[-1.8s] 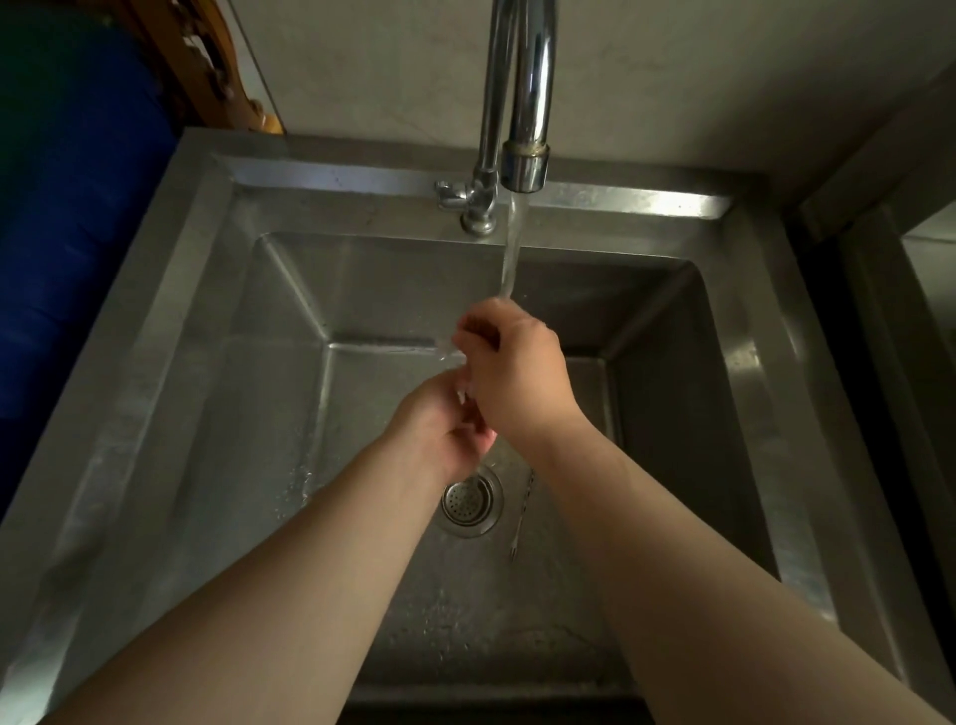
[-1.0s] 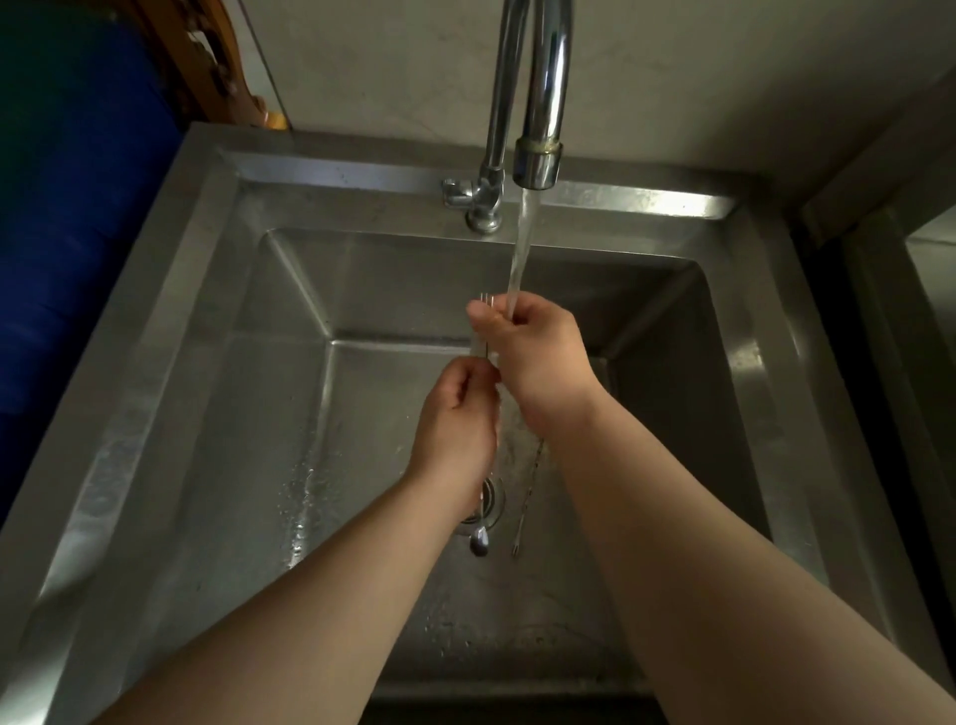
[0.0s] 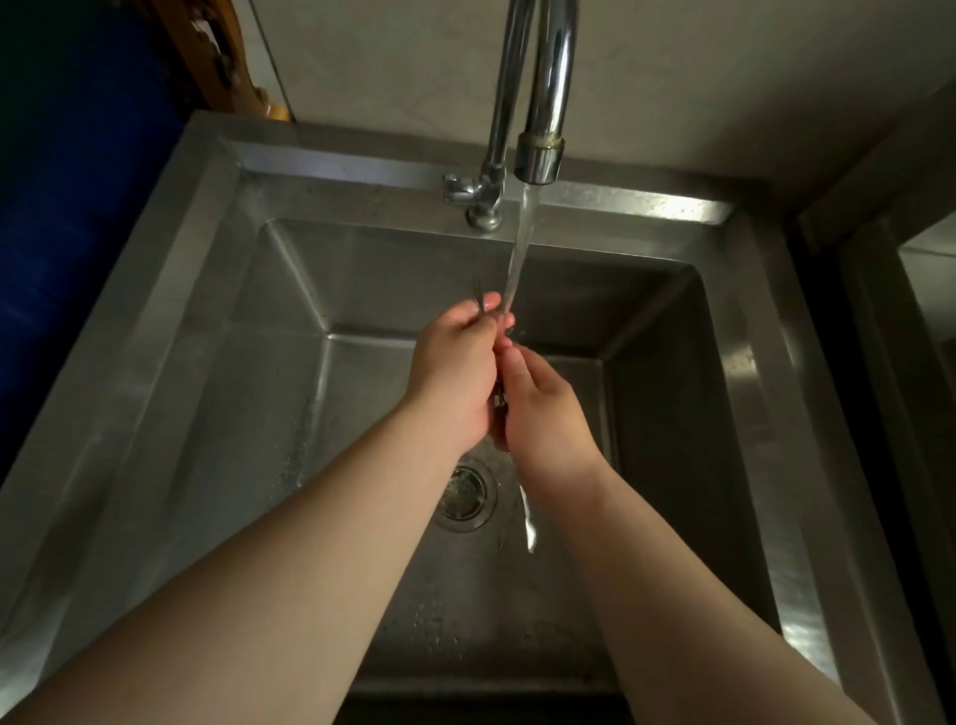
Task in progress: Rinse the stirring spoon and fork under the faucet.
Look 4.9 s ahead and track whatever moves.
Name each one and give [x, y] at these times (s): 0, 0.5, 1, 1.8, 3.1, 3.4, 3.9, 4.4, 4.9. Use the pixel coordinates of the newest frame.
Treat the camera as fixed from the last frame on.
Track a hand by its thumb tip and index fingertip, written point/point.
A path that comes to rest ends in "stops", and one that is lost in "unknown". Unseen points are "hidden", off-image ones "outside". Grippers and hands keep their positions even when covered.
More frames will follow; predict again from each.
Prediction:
twisted metal stirring spoon with fork end: [503, 411] [456, 382] [427, 371] [476, 399] [480, 391] [465, 399] [465, 394] [494, 388] [490, 384]
left hand: [489, 314]/[503, 300] [404, 330]/[410, 313] [340, 399]/[355, 391] [486, 414]/[507, 421] [464, 313]/[475, 294] [392, 361]/[395, 344] [450, 408]/[467, 428] [486, 442]/[518, 454] [487, 410]/[512, 441]
right hand: [506, 347]/[472, 344] [476, 390]/[480, 413] [481, 327]/[490, 332] [494, 284]/[479, 314] [485, 426]/[465, 440] [504, 415]/[509, 429] [496, 275]/[471, 297] [506, 263]/[490, 275] [508, 274]/[490, 295]

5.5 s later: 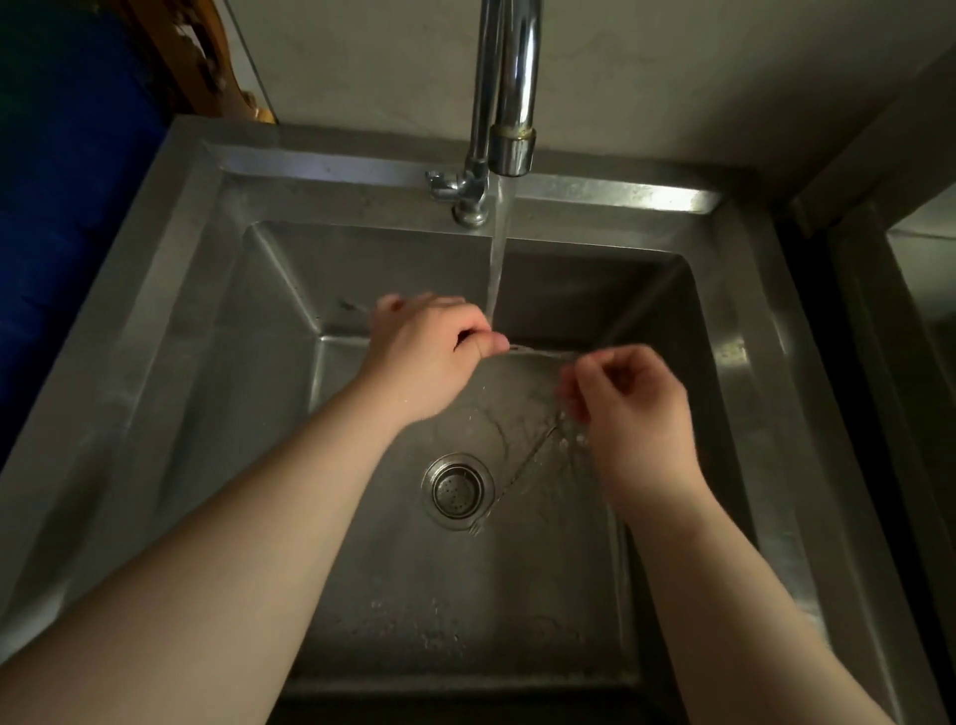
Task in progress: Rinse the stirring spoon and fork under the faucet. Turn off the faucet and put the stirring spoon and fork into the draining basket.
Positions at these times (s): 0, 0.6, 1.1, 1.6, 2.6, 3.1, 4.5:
twisted metal stirring spoon with fork end: [490, 344] [500, 373] [469, 381] [468, 358] [510, 462] [514, 474] [517, 472]
chrome faucet handle: [442, 184] [442, 184] [442, 184] [442, 184] [447, 188] [442, 187] [444, 204]
left hand: [509, 329]/[487, 342] [509, 368]/[509, 332] [483, 265]/[506, 301] [484, 262]/[482, 262] [436, 176]/[449, 175] [433, 149]/[441, 157] [440, 219]/[448, 198]
right hand: [581, 360]/[582, 367] [496, 426]/[481, 436] [449, 435]/[447, 460] [456, 373]/[452, 378] [506, 474]/[494, 488] [516, 484]/[509, 491] [509, 473]/[519, 482]

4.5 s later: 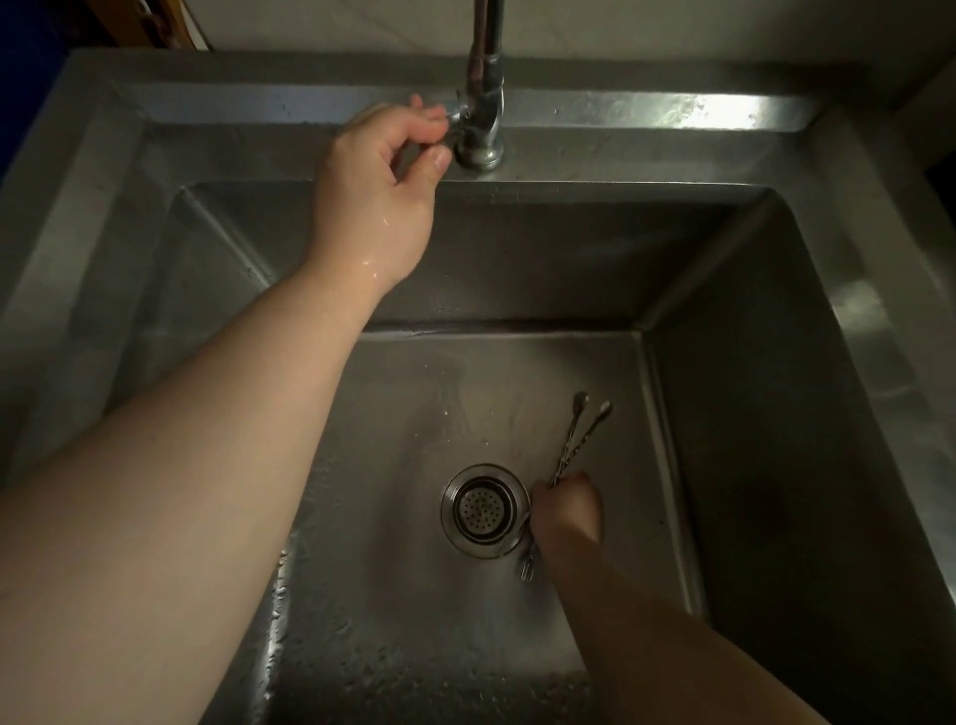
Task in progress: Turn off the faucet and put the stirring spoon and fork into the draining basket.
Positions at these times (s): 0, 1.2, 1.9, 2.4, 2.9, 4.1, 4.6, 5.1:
twisted metal stirring spoon with fork end: [554, 483] [565, 488] [531, 461] [655, 446] hidden outside outside outside
chrome faucet handle: [441, 123] [448, 125] [449, 103] [449, 103] hidden hidden hidden hidden
left hand: [437, 158]/[445, 124] [441, 147]/[445, 127] [447, 186]/[438, 118] [622, 254]/[623, 312] unknown
right hand: [544, 485]/[557, 495] [567, 506]/[565, 506] [533, 481]/[527, 490] [632, 489]/[637, 488] unknown

